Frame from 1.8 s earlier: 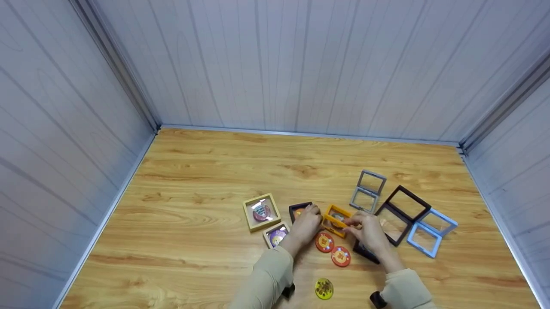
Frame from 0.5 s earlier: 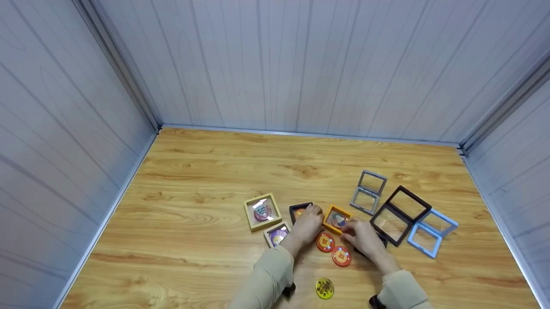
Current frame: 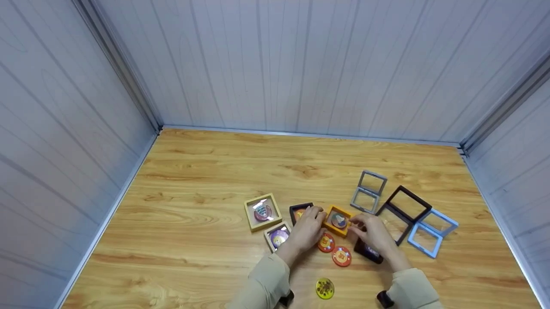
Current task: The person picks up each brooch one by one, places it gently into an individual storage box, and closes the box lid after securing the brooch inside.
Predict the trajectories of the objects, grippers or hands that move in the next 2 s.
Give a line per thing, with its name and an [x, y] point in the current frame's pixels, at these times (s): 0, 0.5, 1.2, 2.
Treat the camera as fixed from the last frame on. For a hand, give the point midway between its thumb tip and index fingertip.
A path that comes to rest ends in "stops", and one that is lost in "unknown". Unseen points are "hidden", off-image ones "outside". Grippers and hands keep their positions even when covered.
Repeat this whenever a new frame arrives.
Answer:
left hand: [322, 219] [323, 231] [323, 242] [324, 241]
right hand: [345, 224] [363, 206] [377, 176] [377, 177]

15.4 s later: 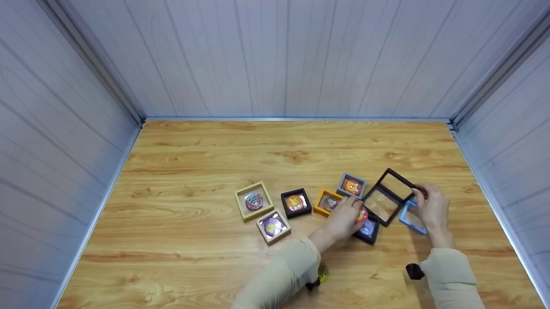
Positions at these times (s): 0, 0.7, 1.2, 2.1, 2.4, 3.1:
red brooch with bear cartoon: [360, 215] [373, 208] [377, 206] [382, 208] [382, 208] hidden
left hand: [361, 210] [374, 202] [376, 203] [380, 204] stops

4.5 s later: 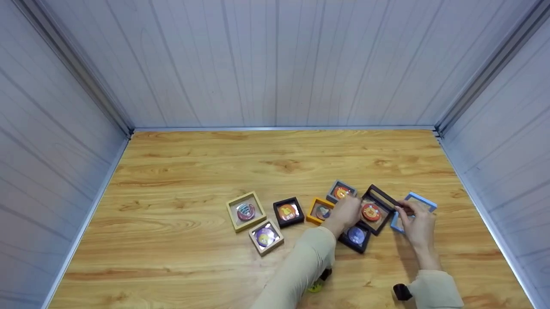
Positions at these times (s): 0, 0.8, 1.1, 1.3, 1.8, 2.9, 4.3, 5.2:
light blue display box: [412, 214] [412, 214] [412, 214] [412, 214] [412, 214] [412, 214] [413, 216] [410, 225]
left hand: [357, 206] [351, 201] [351, 201] [351, 201] [351, 200] [342, 237] [313, 290] [306, 286]
right hand: [395, 202] [382, 219] [379, 222] [376, 224] [375, 227] [405, 216] [426, 203] [427, 215]

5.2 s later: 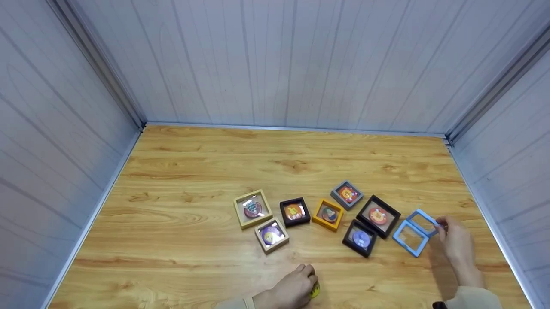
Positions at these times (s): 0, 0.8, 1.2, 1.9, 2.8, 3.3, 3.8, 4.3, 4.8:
light blue display box: [417, 232] [382, 265] [356, 266] [333, 256] [323, 248] stops
yellow round brooch: [312, 288] [307, 264] [310, 258] [315, 255] [321, 254] stops
small black box with purple brooch: [360, 239] [358, 237] [350, 234] stops
left hand: [309, 286] [307, 263] [309, 257] [314, 253] [320, 251] [319, 253] [321, 254] [309, 255] [304, 256]
right hand: [435, 222] [396, 247] [367, 247] [343, 239] [335, 232] stops

